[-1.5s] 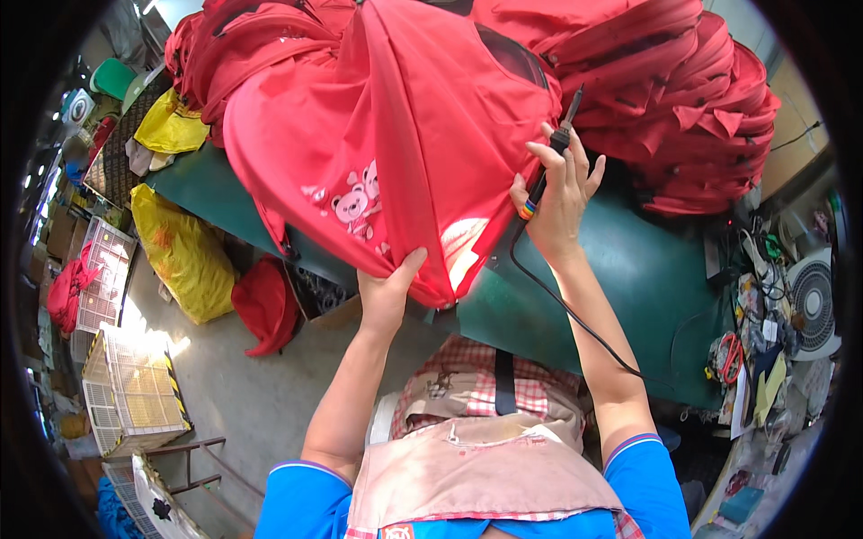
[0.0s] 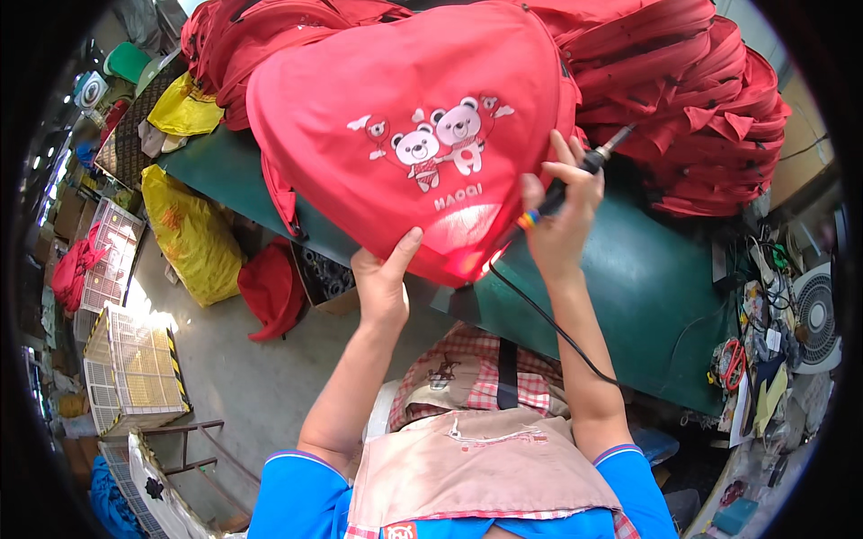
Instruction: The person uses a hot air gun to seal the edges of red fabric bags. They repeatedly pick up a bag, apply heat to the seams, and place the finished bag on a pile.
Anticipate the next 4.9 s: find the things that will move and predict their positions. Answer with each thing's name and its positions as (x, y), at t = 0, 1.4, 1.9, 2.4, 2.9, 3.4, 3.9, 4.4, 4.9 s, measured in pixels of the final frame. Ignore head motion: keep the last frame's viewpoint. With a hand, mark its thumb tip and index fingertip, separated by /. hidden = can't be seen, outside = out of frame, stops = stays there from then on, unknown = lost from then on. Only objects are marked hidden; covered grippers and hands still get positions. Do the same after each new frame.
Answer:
black corded heating tool with rainbow band: (572, 179) (521, 89) (685, 198) (646, 187) (640, 219) (641, 222) (626, 208) (633, 226) (630, 234)
red fabric canopy with bear print: (411, 135) (385, 51) (603, 4) (573, 3) stops
red fabric canopy with bear print: hidden (293, 15) (293, 15) (293, 15) (299, 28) outside (184, 33) (270, 87) (259, 93)
red fabric canopy with bear print: hidden hidden hidden hidden hidden (234, 22) (176, 151) (241, 132) (254, 160)
left hand: (414, 233)/(405, 214) (406, 116)/(375, 89) (666, 39)/(658, 42) (284, 135)/(263, 101) (275, 139)/(276, 107) (227, 2)/outside unknown
right hand: (532, 179)/(552, 171) (512, 104)/(504, 74) (694, 218)/(687, 198) (652, 202)/(649, 186) (636, 222)/(635, 217) (636, 224)/(635, 217) (622, 211)/(621, 202) (630, 230)/(628, 222) (632, 245)/(627, 231)

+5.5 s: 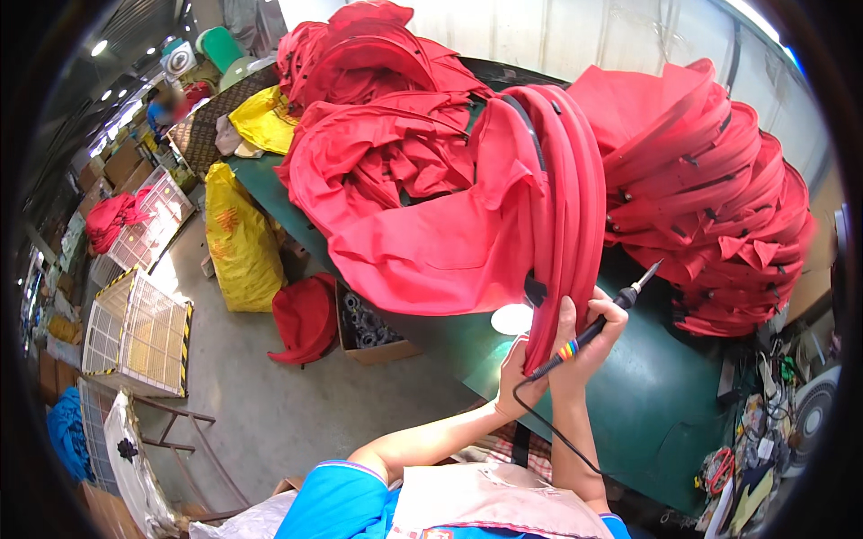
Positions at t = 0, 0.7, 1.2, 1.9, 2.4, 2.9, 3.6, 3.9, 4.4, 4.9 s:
black corded heating tool with rainbow band: (607, 317) (601, 283) (585, 398) (633, 352) (568, 347) (566, 407) (661, 274) (519, 125) (685, 129) (563, 202)
red fabric canopy with bear print: (492, 216) (501, 225) (488, 235) (488, 232) (514, 243) (529, 255) (514, 243) (499, 287) (444, 218) (499, 228)
left hand: (557, 360)/(541, 341) (495, 315)/(495, 291) (520, 330)/(512, 301) (523, 335)/(516, 310) (487, 332)/(476, 298) (517, 310)/(507, 286) (519, 344)/(507, 306) (486, 435)/(497, 377) (451, 302)/(445, 278) (516, 337)/(511, 299)
right hand: (564, 303)/(591, 305) (562, 277)/(590, 280) (581, 384)/(580, 358) (616, 340)/(603, 340) (539, 337)/(559, 332) (556, 398)/(557, 375) (621, 254)/(612, 255) (515, 149)/(508, 119) (623, 85)/(657, 50) (538, 210)/(547, 193)

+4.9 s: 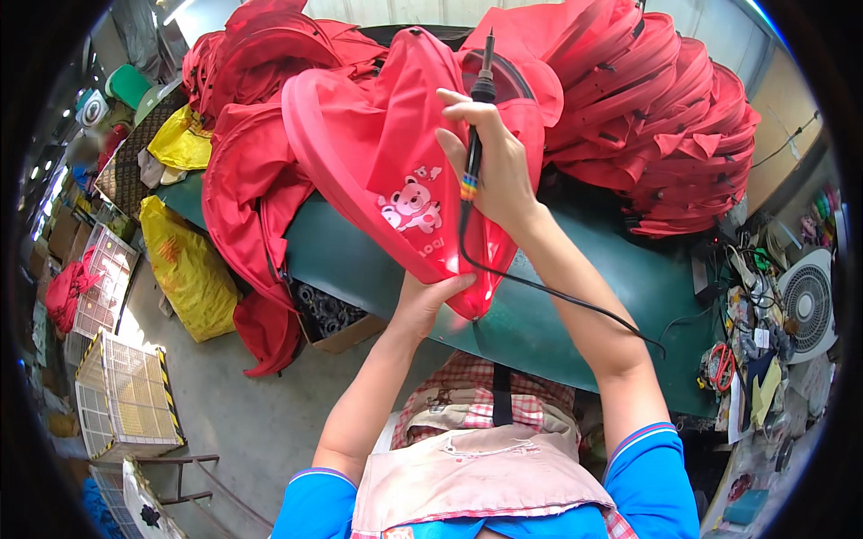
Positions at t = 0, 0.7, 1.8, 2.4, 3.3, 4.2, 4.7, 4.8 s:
black corded heating tool with rainbow band: (479, 121) (527, 342) (530, 317) (512, 290) (634, 174) (632, 182) (484, 231) (502, 235)
red fabric canopy with bear print: (418, 162) (429, 176) (447, 163) (451, 167) outside (570, 36) stops
red fabric canopy with bear print: (249, 195) (249, 195) (249, 195) (249, 195) (249, 195) (260, 174) (258, 154) (309, 192)
left hand: (468, 273)/(454, 237) (465, 273)/(455, 249) (438, 239)/(434, 229) (453, 244)/(451, 238) (559, 44)/(546, 6) (237, 248)/(212, 256) (361, 237)/(329, 227) (455, 262)/(423, 247)
right hand: (456, 136)/(460, 115) (509, 331)/(496, 313) (520, 310)/(504, 289) (491, 281)/(474, 287) (626, 184)/(620, 166) (640, 205)/(634, 173) (454, 232)/(469, 218) (441, 245)/(475, 229)

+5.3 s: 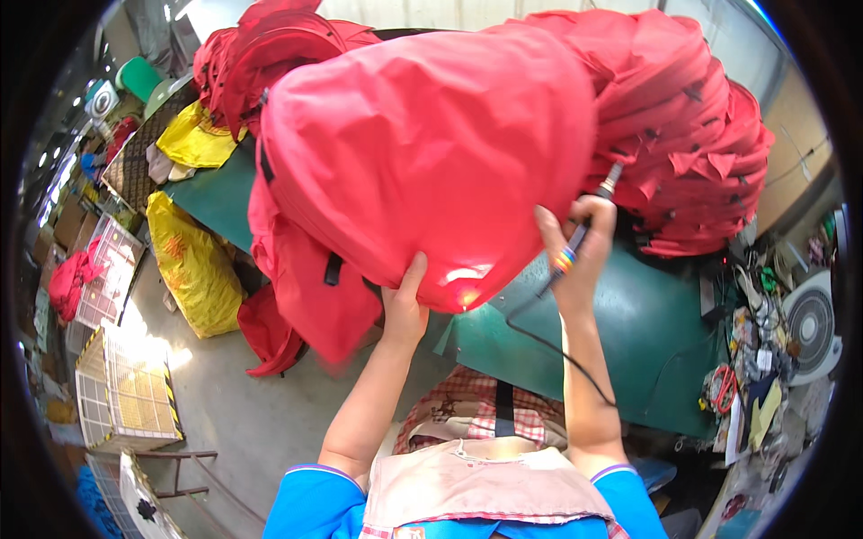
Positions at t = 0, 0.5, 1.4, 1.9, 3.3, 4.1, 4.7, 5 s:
black corded heating tool with rainbow band: (588, 220) (599, 292) (592, 270) (531, 281) (492, 98) (717, 108) (542, 206) (624, 260)
red fabric canopy with bear print: (411, 168) (393, 194) (398, 195) (431, 195) (421, 255) (410, 192) (441, 187) (454, 197)
left hand: (423, 258)/(405, 232) (477, 273)/(463, 245) (477, 281)/(464, 253) (444, 278)/(417, 247) (440, 404)/(439, 341) (520, 303)/(528, 269) (475, 298)/(462, 260) (466, 303)/(452, 269)
right hand: (543, 209)/(578, 217) (577, 276)/(581, 249) (558, 261)/(558, 241) (495, 278)/(520, 265) (468, 122)/(463, 84) (644, 53)/(703, 30) (506, 191)/(516, 175) (590, 249)/(609, 234)

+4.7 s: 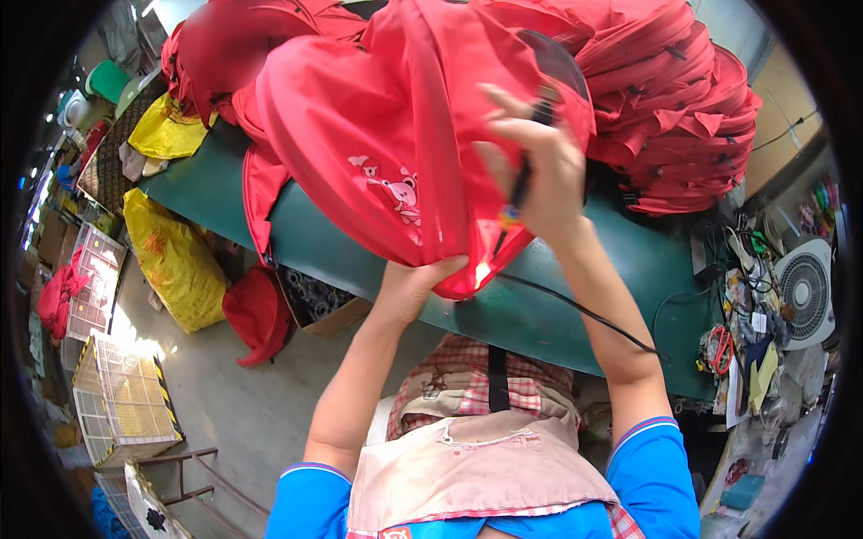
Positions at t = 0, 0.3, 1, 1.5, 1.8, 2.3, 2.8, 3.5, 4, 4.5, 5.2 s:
black corded heating tool with rainbow band: (529, 155) (619, 212) (509, 314) (553, 213) (539, 330) (519, 310) (523, 168) (671, 157) (640, 153) (543, 166) (644, 184)
red fabric canopy with bear print: (418, 141) (432, 149) (428, 162) (419, 155) (453, 154) (459, 145) (415, 114) (594, 23) (556, 2) stops
red fabric canopy with bear print: (276, 100) (276, 100) (276, 100) (276, 100) (276, 100) (276, 100) (276, 100) (276, 100) (306, 89) (297, 67) (377, 75)
left hand: (460, 258)/(444, 220) (451, 264)/(435, 230) (448, 257)/(435, 233) (405, 258)/(398, 243) (453, 225)/(444, 216) (468, 218)/(459, 217) (386, 192)/(371, 174) (640, 39)/(637, 46) (293, 140)/(279, 151) (370, 171)/(377, 166) (407, 205)/(368, 188)
right hand: (489, 141)/(499, 122) (582, 201)/(601, 185) (485, 291)/(473, 282) (513, 199)/(534, 201) (520, 309)/(516, 283) (495, 283)/(477, 277) (511, 153)/(534, 141) (688, 175)/(672, 159) (660, 174)/(642, 152) (533, 156)/(525, 160) (556, 164)/(610, 164)

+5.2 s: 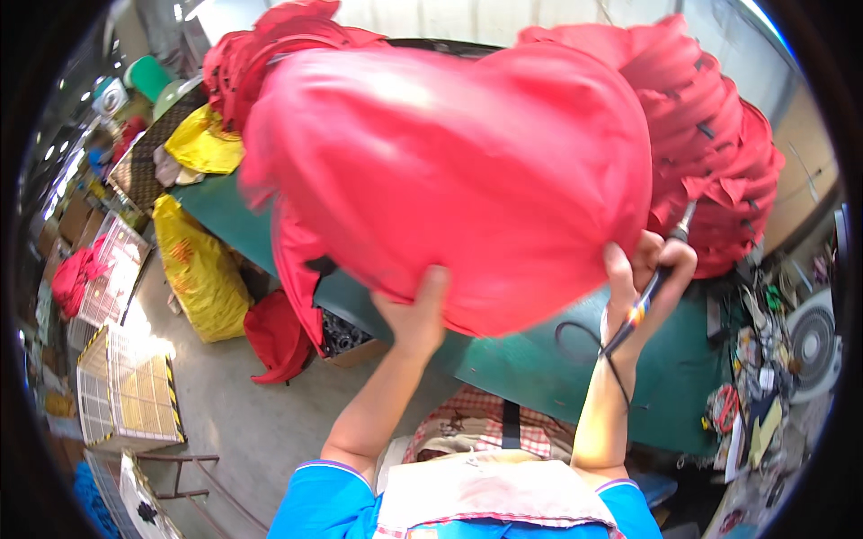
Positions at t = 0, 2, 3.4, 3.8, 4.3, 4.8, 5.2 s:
black corded heating tool with rainbow band: (662, 269) (550, 314) (541, 109) (594, 61) (702, 150) (568, 219) (555, 397)
red fabric canopy with bear print: (445, 182) (437, 224) (442, 246) (426, 202) (433, 147) (459, 212) (466, 216)
left hand: (446, 272)/(408, 250) (459, 325)/(435, 294) (493, 400)/(484, 324) (317, 283)/(277, 261) (467, 268)/(477, 241) (492, 322)/(478, 285) (489, 316)/(473, 283)
right hand: (586, 248)/(634, 250) (507, 308)/(546, 303) (514, 137)/(515, 108) (566, 71)/(571, 56) (634, 92)/(689, 71) (517, 222)/(547, 196) (536, 391)/(525, 373)

